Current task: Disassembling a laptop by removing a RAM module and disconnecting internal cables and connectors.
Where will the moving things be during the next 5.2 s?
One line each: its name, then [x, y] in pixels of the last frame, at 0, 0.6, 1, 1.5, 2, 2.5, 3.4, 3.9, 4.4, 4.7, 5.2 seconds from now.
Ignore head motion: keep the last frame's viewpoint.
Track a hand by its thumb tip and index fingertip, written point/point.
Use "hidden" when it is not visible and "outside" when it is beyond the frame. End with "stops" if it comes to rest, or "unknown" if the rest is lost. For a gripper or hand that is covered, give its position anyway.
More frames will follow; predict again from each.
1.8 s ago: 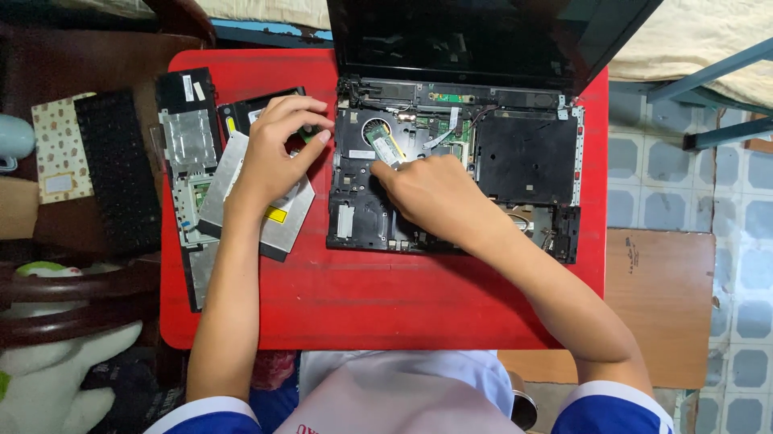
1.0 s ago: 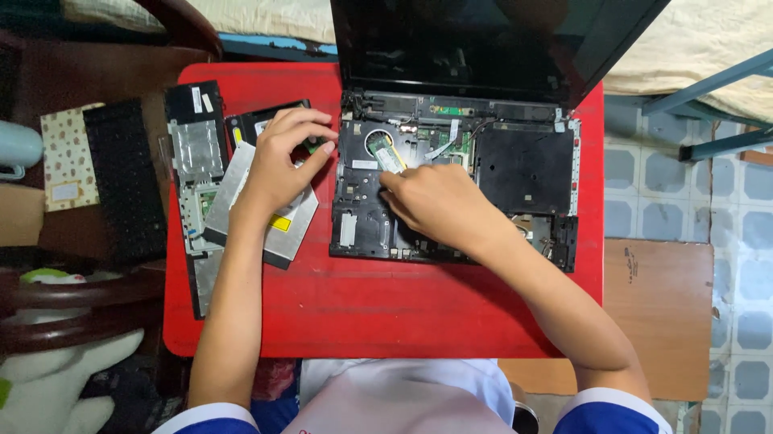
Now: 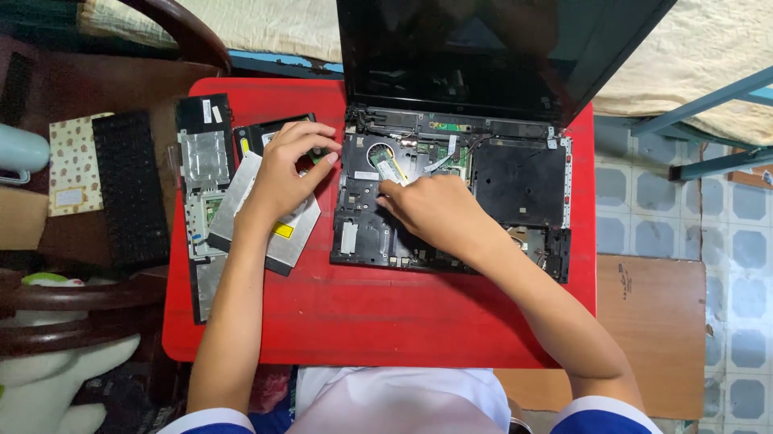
right hand: [395, 200]/[391, 194] [391, 198]/[387, 192] [400, 200]/[380, 188] [392, 205]/[388, 200] [384, 214]/[381, 196] [393, 205]/[389, 199] [370, 208]/[370, 208] [367, 209]/[348, 196] [367, 207]/[342, 198] [368, 219]/[338, 210] [376, 216]/[358, 216]

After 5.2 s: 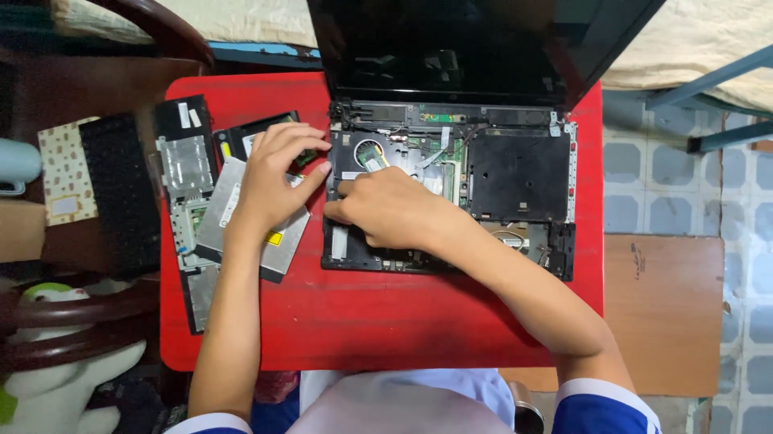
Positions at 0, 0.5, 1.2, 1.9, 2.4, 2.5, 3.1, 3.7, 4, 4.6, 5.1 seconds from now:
left hand: [331, 167]/[327, 151] [330, 167]/[329, 153] [316, 150]/[313, 129] [243, 126]/[277, 104] [242, 129]/[277, 106] [241, 130]/[277, 106] [261, 133]/[287, 107] [260, 130]/[286, 107] [266, 134]/[290, 108] [269, 135]/[293, 110] [274, 137]/[297, 115]
right hand: [367, 218]/[348, 218] [348, 206]/[332, 197] [351, 203]/[311, 187] [326, 207]/[352, 200] [364, 209]/[320, 187] [360, 209]/[321, 185] [352, 209]/[329, 194] [343, 206]/[332, 195] [358, 209]/[323, 191] [355, 211]/[333, 193] [349, 206]/[350, 201]

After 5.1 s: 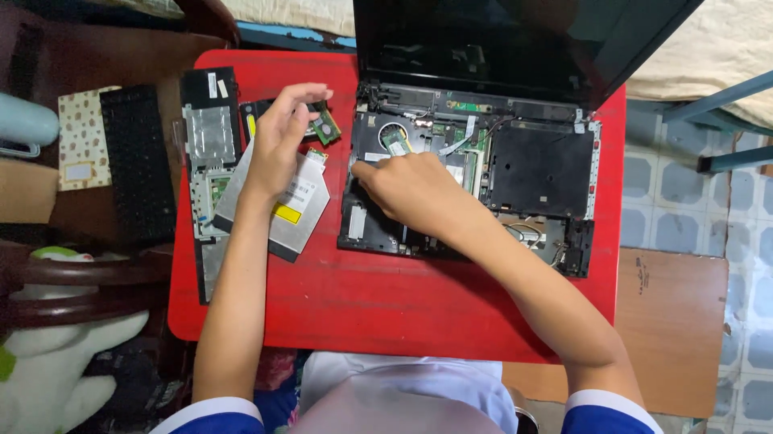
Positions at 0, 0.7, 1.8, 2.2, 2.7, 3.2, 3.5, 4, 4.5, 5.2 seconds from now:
left hand: [306, 104]/[328, 86] [305, 102]/[329, 86] [314, 107]/[332, 91] [313, 106]/[329, 86] [371, 393]/[345, 416] [401, 363]/[375, 334] [385, 369]/[387, 348] [337, 396]/[360, 361] [334, 117]/[340, 105] [312, 131]/[324, 131]
right hand: [370, 183]/[370, 180] [375, 183]/[367, 177] [371, 185]/[363, 177] [395, 194]/[352, 174] [373, 181]/[379, 173] [384, 190]/[366, 178] [396, 191]/[373, 184] [396, 187]/[355, 168] [375, 183]/[354, 167] [375, 190]/[351, 173]

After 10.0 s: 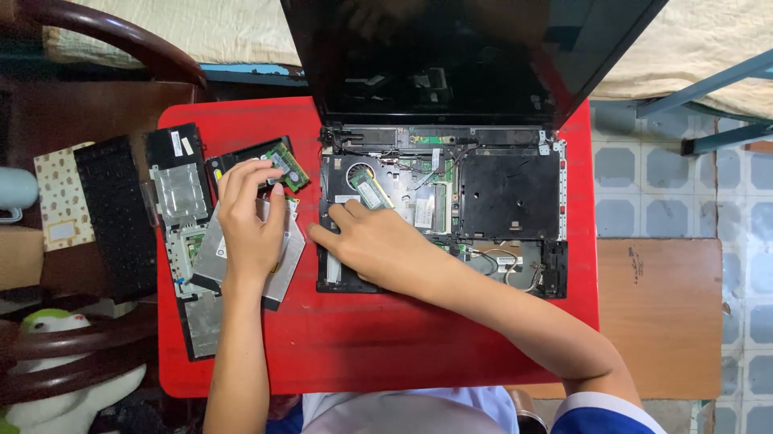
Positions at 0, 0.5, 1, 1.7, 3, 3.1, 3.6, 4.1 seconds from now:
right hand: [357, 243]/[320, 227] [357, 239]/[331, 223] [348, 236]/[338, 225] [343, 235]/[327, 221] [348, 237]/[324, 224] [344, 233]/[329, 223] [341, 230]/[336, 221] [354, 211]/[335, 192]

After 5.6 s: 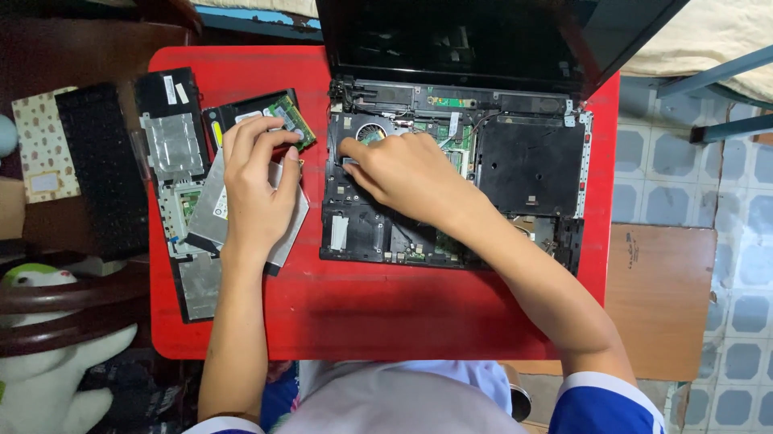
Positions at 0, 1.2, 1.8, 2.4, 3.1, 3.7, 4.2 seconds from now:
right hand: [358, 169]/[348, 151] [360, 176]/[322, 151] [353, 178]/[326, 156] [358, 173]/[310, 145] [357, 171]/[308, 145] [350, 169]/[332, 145] [351, 176]/[325, 161]

